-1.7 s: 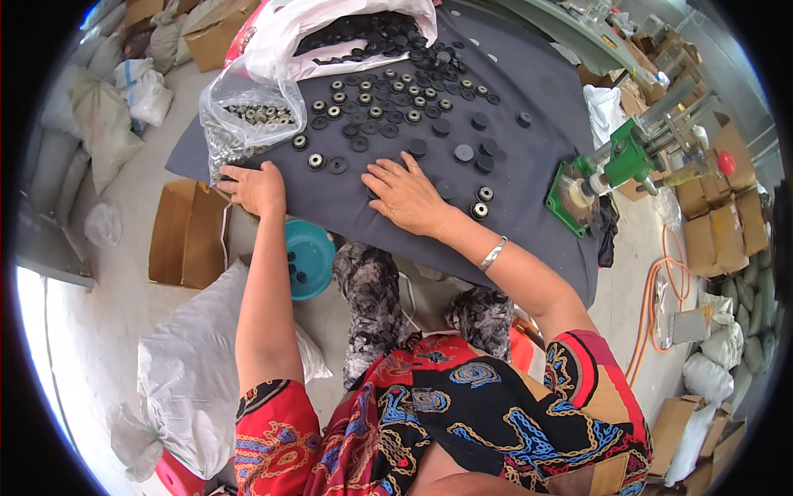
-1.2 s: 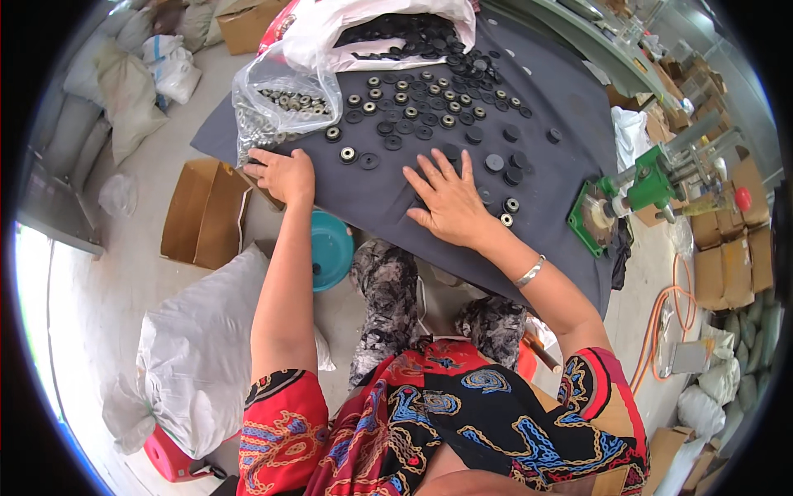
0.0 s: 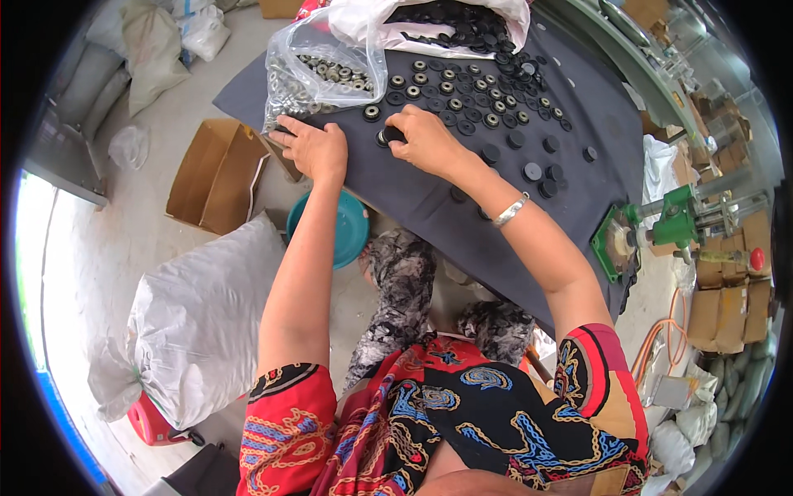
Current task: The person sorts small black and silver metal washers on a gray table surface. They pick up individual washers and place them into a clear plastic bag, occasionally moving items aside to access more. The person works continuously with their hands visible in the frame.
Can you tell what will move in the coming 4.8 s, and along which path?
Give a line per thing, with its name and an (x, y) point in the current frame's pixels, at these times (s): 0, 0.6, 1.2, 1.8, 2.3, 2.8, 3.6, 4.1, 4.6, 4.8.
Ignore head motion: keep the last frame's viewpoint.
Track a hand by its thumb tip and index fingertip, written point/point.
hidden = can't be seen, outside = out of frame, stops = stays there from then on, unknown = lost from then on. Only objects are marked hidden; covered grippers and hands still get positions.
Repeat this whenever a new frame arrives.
black round plastic cap: (393, 134) (385, 139) (394, 156) stops
black round plastic cap: (395, 98) (395, 98) hidden hidden (396, 97) (404, 109) (398, 132) stops
right hand: (394, 143)/(394, 129) (385, 148)/(390, 137) (380, 121)/(370, 116) (398, 100)/(396, 100) (395, 106)/(394, 93) (407, 118)/(397, 104) (404, 140)/(394, 125) (454, 100)/(446, 87) (447, 131)/(437, 128) (458, 102)/(452, 99)

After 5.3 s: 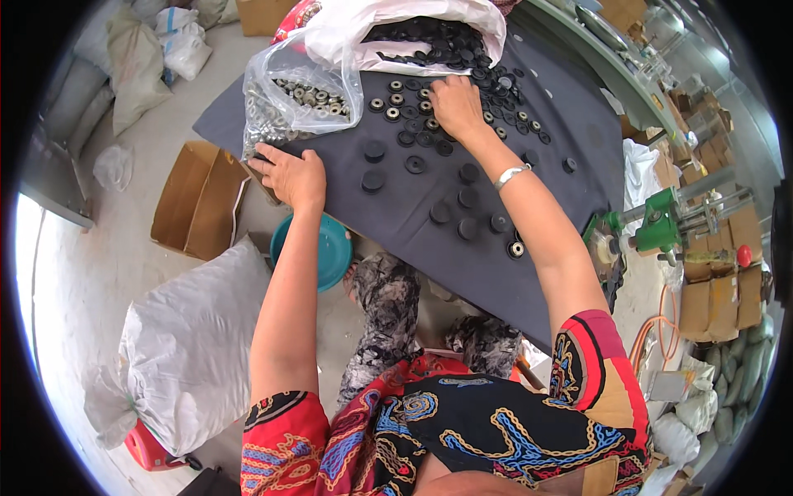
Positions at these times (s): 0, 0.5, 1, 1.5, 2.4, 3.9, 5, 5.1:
black round plastic cap: (415, 164) (415, 164) (415, 164) (419, 161) (419, 120) (433, 123) (420, 181) (420, 184)
right hand: (430, 95)/(438, 92) (418, 97)/(426, 93) (408, 135)/(416, 131) (414, 170)/(415, 154) (422, 131)/(417, 115) (434, 134)/(433, 116) (416, 183)/(412, 166) (398, 143)/(395, 134)

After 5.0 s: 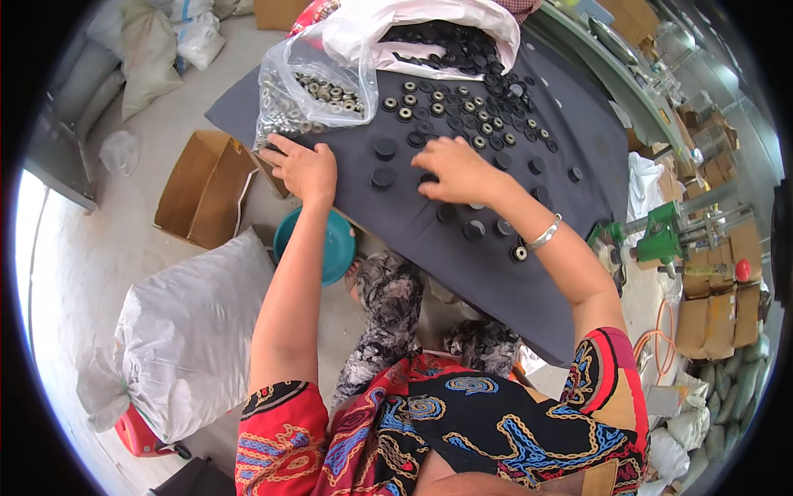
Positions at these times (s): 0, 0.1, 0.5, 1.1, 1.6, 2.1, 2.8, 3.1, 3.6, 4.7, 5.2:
silver metal washer: hidden hidden hidden (352, 91) (433, 129) (415, 136) (415, 138) (415, 138) (415, 138) hidden hidden
black round plastic cap: hidden hidden hidden hidden hidden hidden (433, 140) (431, 142) (433, 155) (416, 136) (419, 136)
right hand: (425, 183)/(422, 167) (410, 143)/(407, 134) (348, 111)/(344, 109) (359, 98)/(353, 91) (440, 138)/(434, 130) (422, 138)/(421, 135) (441, 136)/(446, 128) (431, 150)/(442, 141) (436, 153)/(436, 144) (418, 140)/(416, 130) (421, 140)/(419, 129)

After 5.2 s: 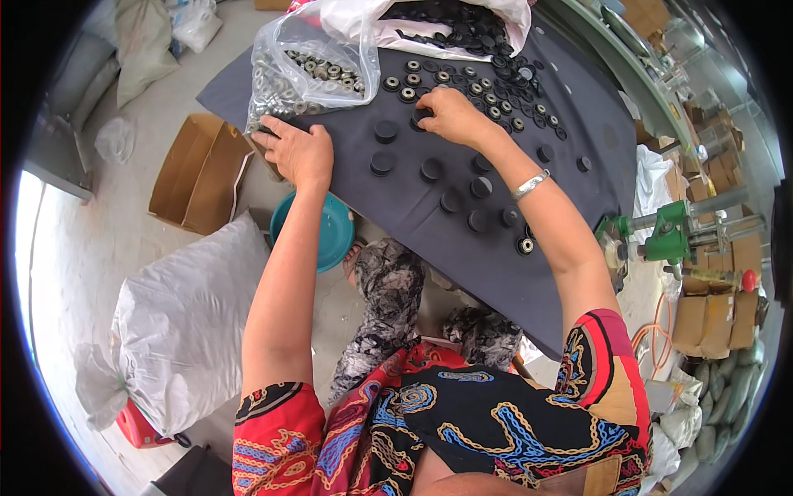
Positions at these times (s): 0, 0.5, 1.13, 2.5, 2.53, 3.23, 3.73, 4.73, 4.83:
silver metal washer: hidden hidden hidden (478, 122) (471, 123) (442, 127) (442, 127) hidden hidden
black round plastic cap: hidden hidden hidden (460, 133) (460, 133) (459, 132) (465, 125) (443, 121) (440, 121)
right hand: (423, 122)/(421, 110) (422, 121)/(423, 109) (414, 135)/(419, 125) (477, 132)/(480, 122) (473, 132)/(476, 121) (461, 143)/(466, 127) (462, 136)/(463, 120) (447, 129)/(441, 114) (443, 128)/(438, 115)

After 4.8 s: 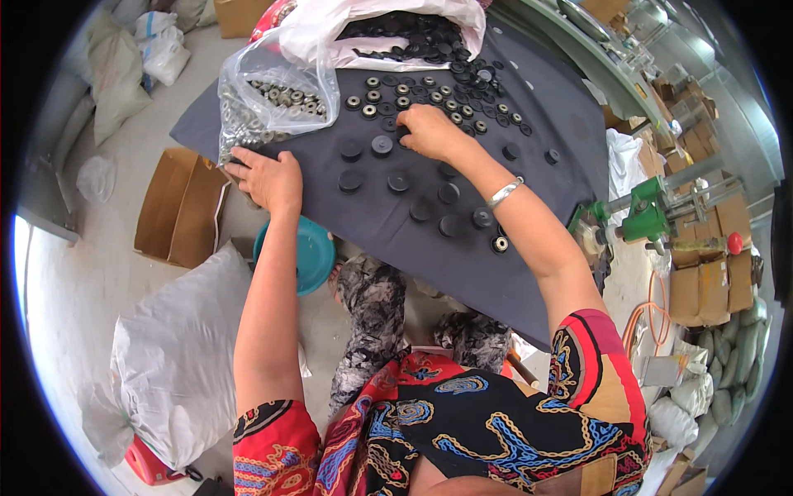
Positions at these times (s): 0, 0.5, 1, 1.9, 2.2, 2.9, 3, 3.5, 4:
black round plastic cap: (404, 134) (404, 137) (413, 154) stops
black round plastic cap: hidden hidden hidden hidden hidden (473, 107) (467, 109) (455, 113) (454, 116)
right hand: (408, 141)/(402, 128) (406, 146)/(404, 131) (406, 145)/(410, 134) (405, 131)/(402, 116) (415, 116)/(409, 101) (470, 117)/(468, 103) (466, 120)/(465, 106) (455, 120)/(455, 108) (453, 125)/(460, 116)

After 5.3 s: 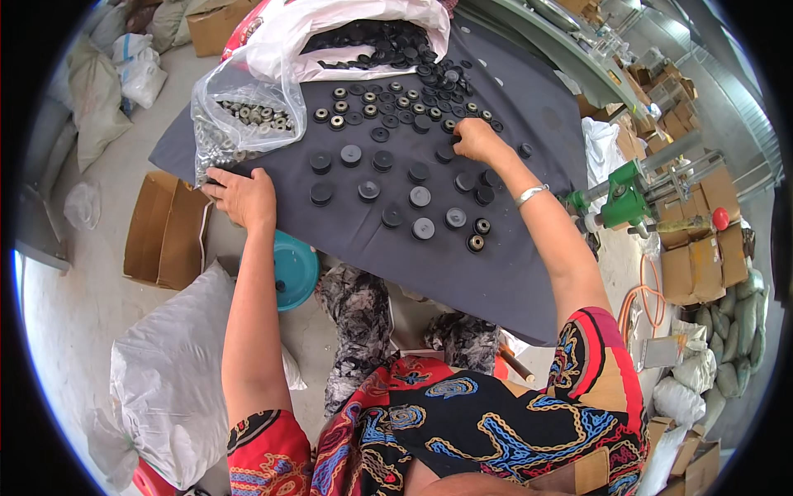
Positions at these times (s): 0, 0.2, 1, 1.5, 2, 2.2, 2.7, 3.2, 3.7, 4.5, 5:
black round plastic cap: (456, 139) (459, 126) (448, 122) (456, 139) (457, 140) (457, 140) (457, 140) hidden hidden hidden hidden
right hand: (458, 146)/(458, 139) (462, 136)/(459, 121) (450, 129)/(451, 121) (457, 140)/(457, 132) (477, 148)/(473, 134) (486, 156)/(478, 146) (456, 145)/(450, 123) (460, 143)/(457, 139) (461, 153)/(457, 145) (441, 125)/(439, 122) (453, 121)/(446, 112)

